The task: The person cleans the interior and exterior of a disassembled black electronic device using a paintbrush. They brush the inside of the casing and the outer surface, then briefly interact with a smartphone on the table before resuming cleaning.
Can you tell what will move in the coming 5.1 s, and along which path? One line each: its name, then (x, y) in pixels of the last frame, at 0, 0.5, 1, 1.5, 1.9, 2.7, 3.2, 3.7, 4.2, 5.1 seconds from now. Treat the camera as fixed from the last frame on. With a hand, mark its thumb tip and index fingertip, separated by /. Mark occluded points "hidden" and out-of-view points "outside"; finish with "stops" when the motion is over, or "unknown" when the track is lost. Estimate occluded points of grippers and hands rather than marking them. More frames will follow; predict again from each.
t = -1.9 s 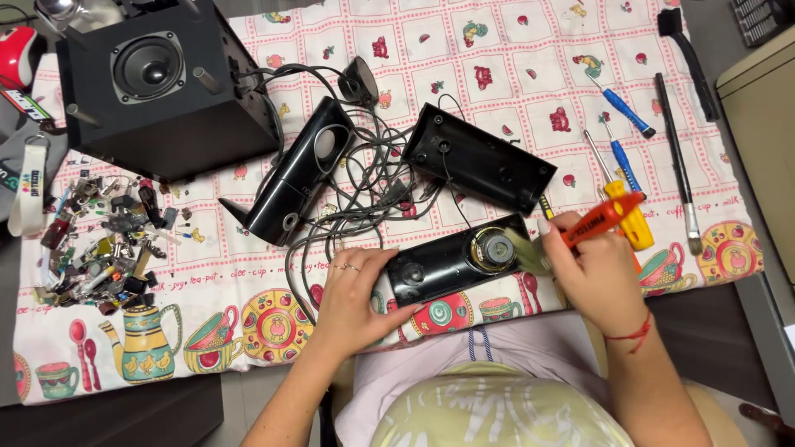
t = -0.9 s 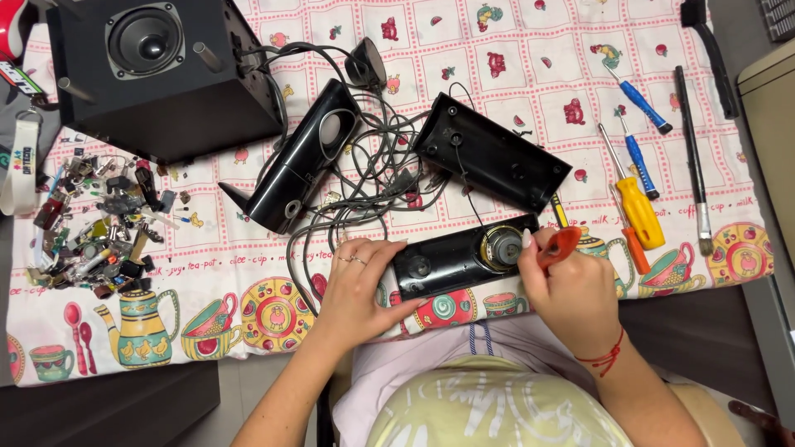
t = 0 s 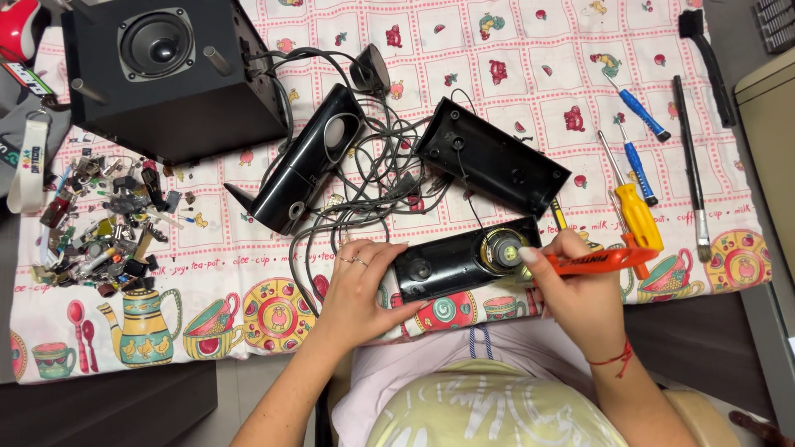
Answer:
orange-handled paintbrush: (579, 262) (579, 282) (596, 246) (488, 194) (498, 169) (521, 160) (470, 207) (518, 185) (495, 191) (532, 164)
hollow black speaker casing: (493, 158) (493, 158) (493, 158) (488, 158) (485, 158) (472, 151) (504, 161) (489, 151) stops
left hand: (422, 303)/(405, 246) (434, 322)/(404, 242) (436, 180)/(430, 91) (440, 184)/(445, 105) (432, 185)/(442, 113) (450, 175)/(445, 119) (448, 191)/(443, 118) (442, 182)/(434, 114) stops
right hand: (528, 251)/(537, 264) (544, 265)/(524, 272) (557, 234)/(558, 206) (458, 180)/(454, 155) (453, 178)/(447, 153) (485, 152)/(476, 142) (440, 184)/(435, 167) (499, 177)/(504, 156) (470, 181)/(472, 157) (494, 163)/(487, 149)

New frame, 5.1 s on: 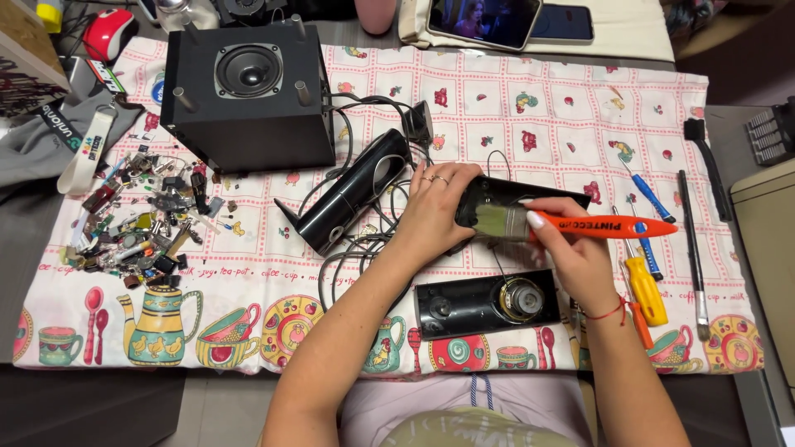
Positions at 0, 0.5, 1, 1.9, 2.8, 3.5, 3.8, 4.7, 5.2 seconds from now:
orange-handled paintbrush: (566, 225) (581, 233) (569, 238) (613, 231) (672, 249) (624, 259) (565, 260) (539, 246) (563, 229)
right hand: (532, 219)/(526, 206) (546, 222)/(538, 206) (534, 230)/(534, 208) (581, 217)/(571, 210) (656, 227)/(641, 229) (608, 239)/(601, 234) (537, 251)/(540, 222) (519, 248)/(508, 239) (529, 230)/(512, 202)

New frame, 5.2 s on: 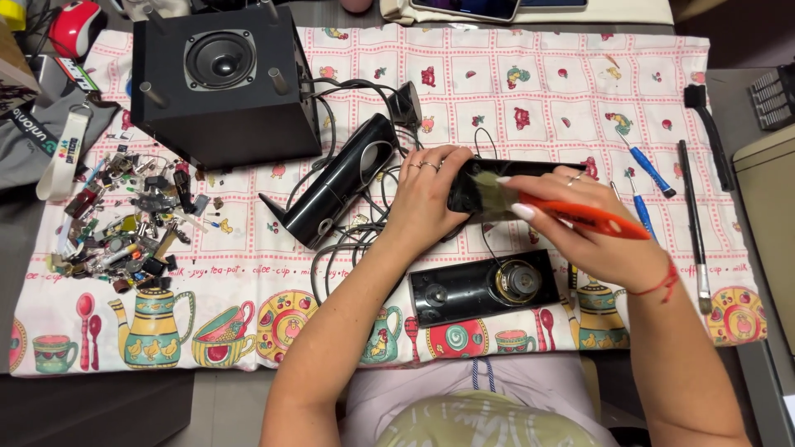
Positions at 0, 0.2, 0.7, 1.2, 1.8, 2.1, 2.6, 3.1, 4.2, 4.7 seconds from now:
orange-handled paintbrush: (558, 209) (529, 212) (574, 193) (526, 189) (527, 179) (585, 175) (589, 203) (571, 206) (657, 171) (559, 212)
left hand: (472, 205)/(470, 156) (471, 207)/(470, 154) (468, 206)/(471, 153) (477, 193)/(472, 157) (448, 190)/(479, 158) (473, 192)/(474, 153) (472, 195)/(474, 155) (463, 193)/(471, 154) (458, 198)/(465, 144) (464, 197)/(469, 140)
right hand: (523, 210)/(504, 183) (494, 213)/(481, 185) (531, 192)/(517, 173) (486, 189)/(473, 181) (494, 187)/(478, 197) (542, 167)/(524, 173) (568, 180)/(552, 181) (551, 187)/(532, 194) (632, 144)/(619, 136) (540, 196)/(540, 171)

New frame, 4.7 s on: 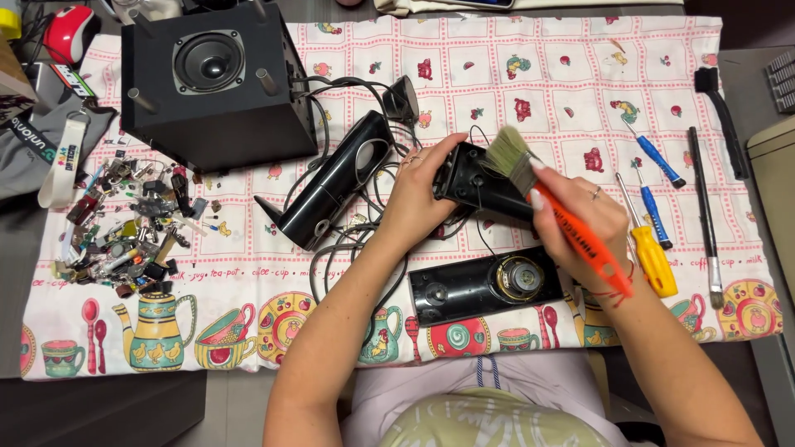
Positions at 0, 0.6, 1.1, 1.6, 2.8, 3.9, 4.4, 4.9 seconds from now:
orange-handled paintbrush: (556, 211) (525, 221) (538, 200) (503, 218) (567, 201) (591, 224) (673, 203) (602, 212)
left hand: (461, 195)/(464, 137) (462, 196)/(466, 137) (462, 195)/(463, 137) (463, 195)/(463, 137) (450, 201)/(461, 139) stops
right hand: (536, 194)/(536, 168) (508, 210)/(499, 199) (519, 185)/(516, 171) (483, 206)/(477, 202) (546, 179)/(545, 169) (582, 210)/(584, 199) (659, 176)/(659, 167) (584, 209)/(586, 211)

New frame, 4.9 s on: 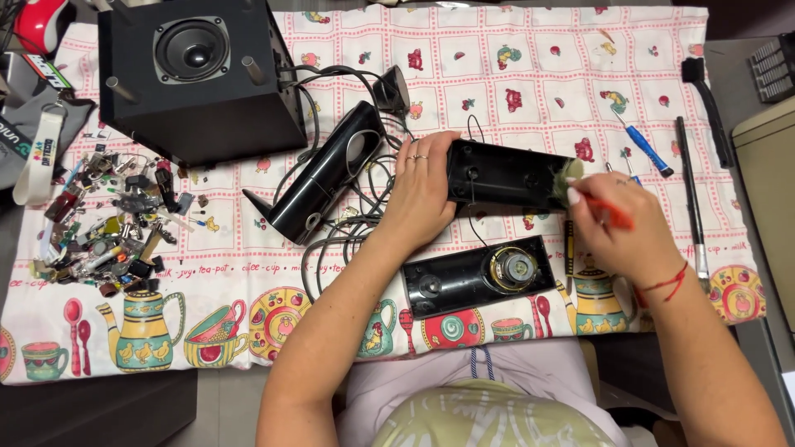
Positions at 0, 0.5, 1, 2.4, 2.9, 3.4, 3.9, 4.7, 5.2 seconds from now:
orange-handled paintbrush: (594, 199) (625, 153) (628, 171) (697, 141) (581, 153) (550, 91) stops
hollow black speaker casing: (511, 175) (518, 184) (512, 178) (512, 174) (508, 175) (501, 166) (502, 157) stops
left hand: (441, 197)/(454, 137) (444, 197)/(468, 142) (443, 198)/(461, 138) (438, 195)/(457, 135) (436, 193)/(457, 136) (463, 199)/(460, 132) (463, 188)/(459, 130) (466, 183)/(461, 131) (466, 181)/(460, 128)
right hand: (576, 197)/(578, 199) (587, 144)/(586, 168) (583, 164)/(585, 185) (618, 140)/(627, 183) (574, 116)/(603, 149) outside outside outside outside

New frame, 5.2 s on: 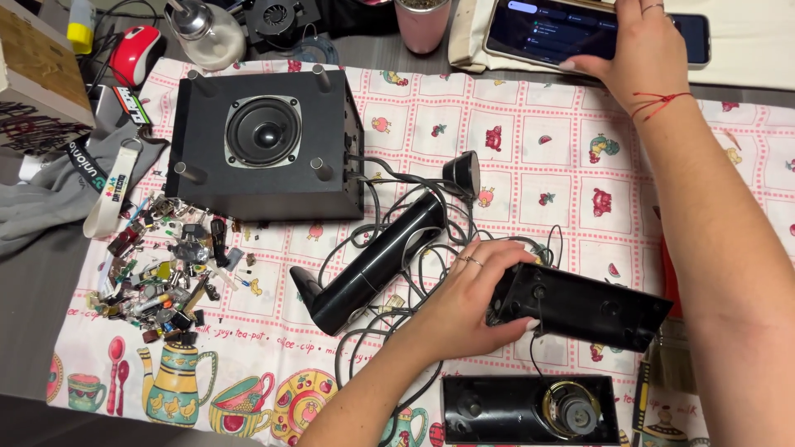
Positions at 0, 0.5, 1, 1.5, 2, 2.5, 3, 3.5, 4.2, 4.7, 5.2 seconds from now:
orange-handled paintbrush: (671, 325) (671, 325) (671, 325) (671, 325) (671, 325) (671, 325) (671, 325) (767, 409) outside outside outside
hollow black speaker casing: (580, 307) (580, 305) (581, 304) (579, 304) (580, 304) (593, 313) (597, 333) (600, 332) (575, 324) (578, 323) (570, 318)
left hand: (530, 325)/(534, 265) (529, 322)/(532, 264) (530, 320)/(532, 263) (531, 320)/(532, 262) (530, 320)/(532, 261) (537, 326)/(538, 262) (533, 347)/(540, 270) (528, 349)/(535, 255) (525, 351)/(533, 263) (522, 344)/(531, 258) (521, 336)/(527, 253)
right hand: (567, 65)/outside (560, 57)/(614, 8) (559, 46)/(615, 12) (559, 45)/(617, 19) (586, 16)/(615, 25) (692, 104)/(712, 61) (694, 348)/(706, 310) (661, 332)/(682, 319) (667, 373)/(688, 356) (552, 392)/(569, 396) (523, 364)/(524, 366)

